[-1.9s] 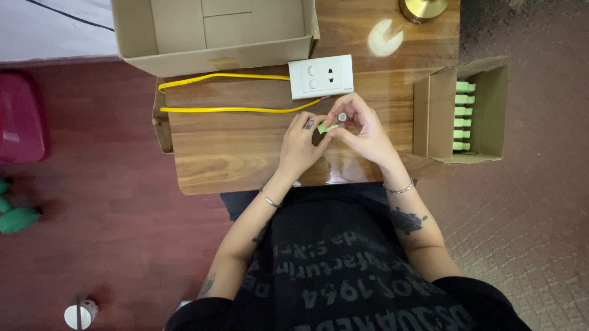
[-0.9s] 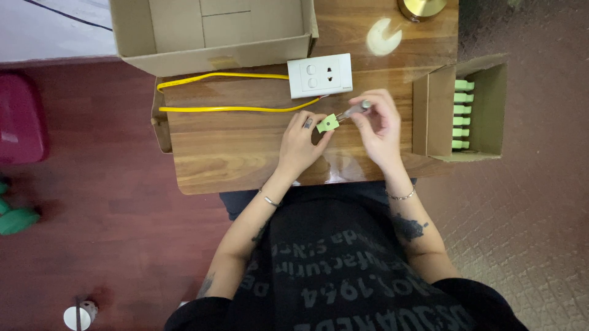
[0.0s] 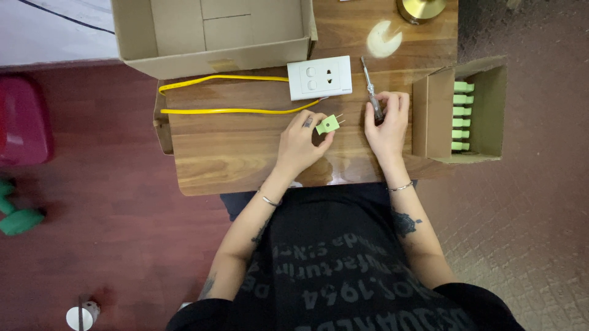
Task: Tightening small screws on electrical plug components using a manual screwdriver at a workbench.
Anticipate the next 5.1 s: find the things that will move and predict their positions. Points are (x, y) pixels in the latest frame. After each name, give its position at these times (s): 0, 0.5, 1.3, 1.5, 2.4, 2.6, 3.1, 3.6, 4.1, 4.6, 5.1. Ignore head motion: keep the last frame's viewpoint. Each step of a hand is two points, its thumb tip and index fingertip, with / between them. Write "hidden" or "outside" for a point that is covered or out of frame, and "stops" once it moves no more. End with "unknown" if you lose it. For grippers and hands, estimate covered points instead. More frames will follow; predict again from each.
green plug base half: (328, 126) (326, 138) stops
green plug cover half: (328, 124) (326, 137) (336, 119) stops
brass plug prong: (339, 116) (339, 133) (338, 135) (338, 134) (338, 134) (338, 133) (340, 133) (344, 127) (344, 124) (344, 124) hidden
brass plug prong: (341, 121) (339, 138) (338, 141) (338, 140) (339, 139) (338, 139) (339, 138) (338, 139) (339, 139) (343, 133) (340, 133)
left hand: (331, 134)/(325, 122) (325, 149)/(325, 129) (323, 149)/(323, 132) (323, 148)/(323, 132) (323, 148)/(323, 132) (323, 148)/(323, 132) (324, 148)/(324, 132) (324, 148)/(324, 132) (324, 148)/(324, 132) (322, 148)/(324, 128) (308, 113)/(314, 104)
right hand: (371, 104)/(378, 99) (334, 146)/(333, 127) (344, 126)/(344, 112) (344, 125)/(341, 115) (343, 128)/(341, 124) (342, 131)/(342, 132) (345, 132)/(344, 132) (351, 128)/(352, 129) (341, 139)/(341, 139) (349, 134)/(349, 133) (331, 143)/(333, 128)

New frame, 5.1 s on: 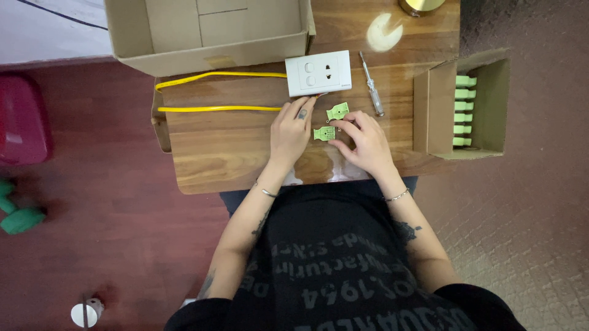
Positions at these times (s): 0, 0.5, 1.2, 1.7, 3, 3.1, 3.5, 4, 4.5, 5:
yellow electrical cable: (229, 108) (226, 116) (226, 124) stops
left hand: (307, 109)/(313, 100) (302, 117)/(303, 113) (308, 137)/(310, 133) stops
right hand: (331, 140)/(333, 124) (330, 139)/(331, 125) (331, 138)/(332, 123) (331, 138)/(332, 123) (331, 139)/(332, 125) (330, 139)/(332, 125) (331, 139)/(333, 125) (331, 139)/(334, 124) (335, 138)/(337, 124) (347, 132)/(346, 131)

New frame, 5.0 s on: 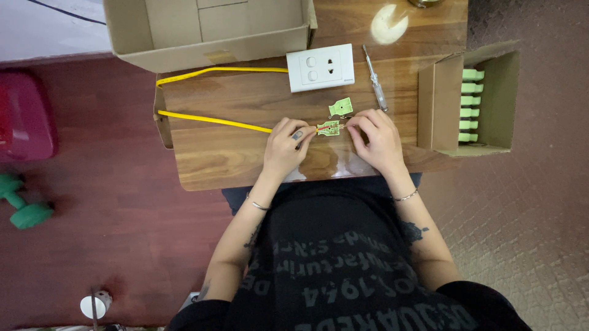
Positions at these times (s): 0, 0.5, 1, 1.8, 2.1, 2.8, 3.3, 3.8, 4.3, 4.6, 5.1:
brass plug prong: (346, 118) (346, 118) (346, 118) (346, 119) (342, 121) (340, 121) (335, 125) stops
right hand: (349, 128)/(348, 127) (343, 130)/(341, 132) (344, 131)/(342, 130) (347, 123)/(346, 124) (345, 123)/(343, 125) (347, 123)/(342, 124) (337, 129)/(338, 126) (338, 131)/(338, 131) (338, 131)/(336, 127) stops

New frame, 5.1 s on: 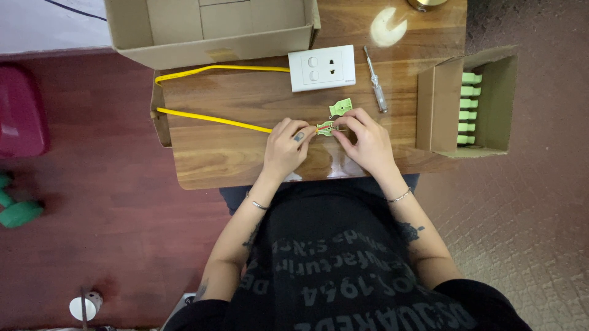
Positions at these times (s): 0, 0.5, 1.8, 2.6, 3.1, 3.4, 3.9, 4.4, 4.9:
green plug cover half: (341, 108) (341, 108) (341, 108) (341, 108) (341, 106) (339, 108) (342, 105) (343, 107) (331, 128)
right hand: (335, 133)/(335, 126) (336, 134)/(335, 126) (338, 134)/(336, 126) (343, 128)/(339, 125) (350, 120)/(343, 116) (346, 115)/(340, 108) (346, 111)/(343, 96) (343, 117)/(345, 99) (334, 137)/(331, 121)

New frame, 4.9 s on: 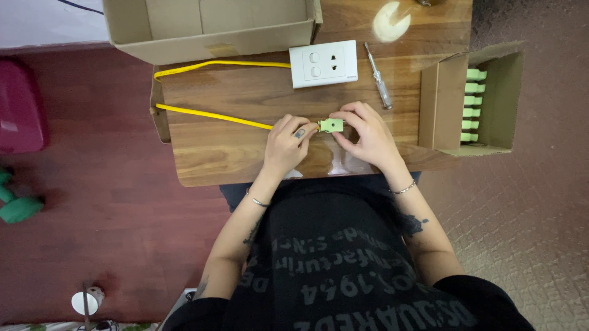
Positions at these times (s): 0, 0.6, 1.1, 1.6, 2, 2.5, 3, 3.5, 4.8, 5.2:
green plug cover half: (332, 125) (330, 126) (330, 125) (330, 125) (338, 115) (347, 100) stops
right hand: (335, 134)/(333, 117) (333, 134)/(331, 119) (332, 134)/(331, 117) (334, 136)/(332, 118) (340, 126)/(340, 107) (348, 109)/(350, 93) (339, 126)/(340, 123) (337, 128)/(338, 123) (346, 123)/(347, 122) (344, 128)/(344, 127)

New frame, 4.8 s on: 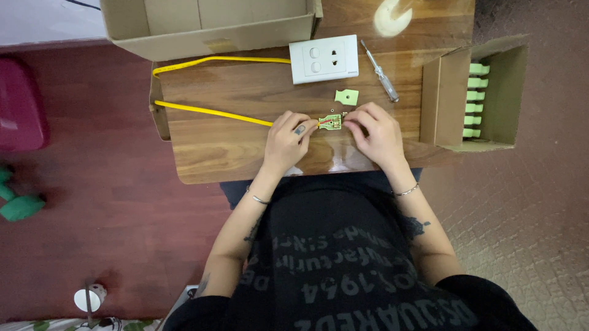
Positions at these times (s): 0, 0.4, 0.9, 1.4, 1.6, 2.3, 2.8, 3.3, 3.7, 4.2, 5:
left hand: (315, 124)/(316, 124) (315, 124)/(317, 124) (305, 109)/(309, 108) (305, 94)/(307, 91) (306, 95)/(303, 91) (332, 133)/(330, 115) (335, 133)/(331, 119) (338, 132)/(339, 127) stops

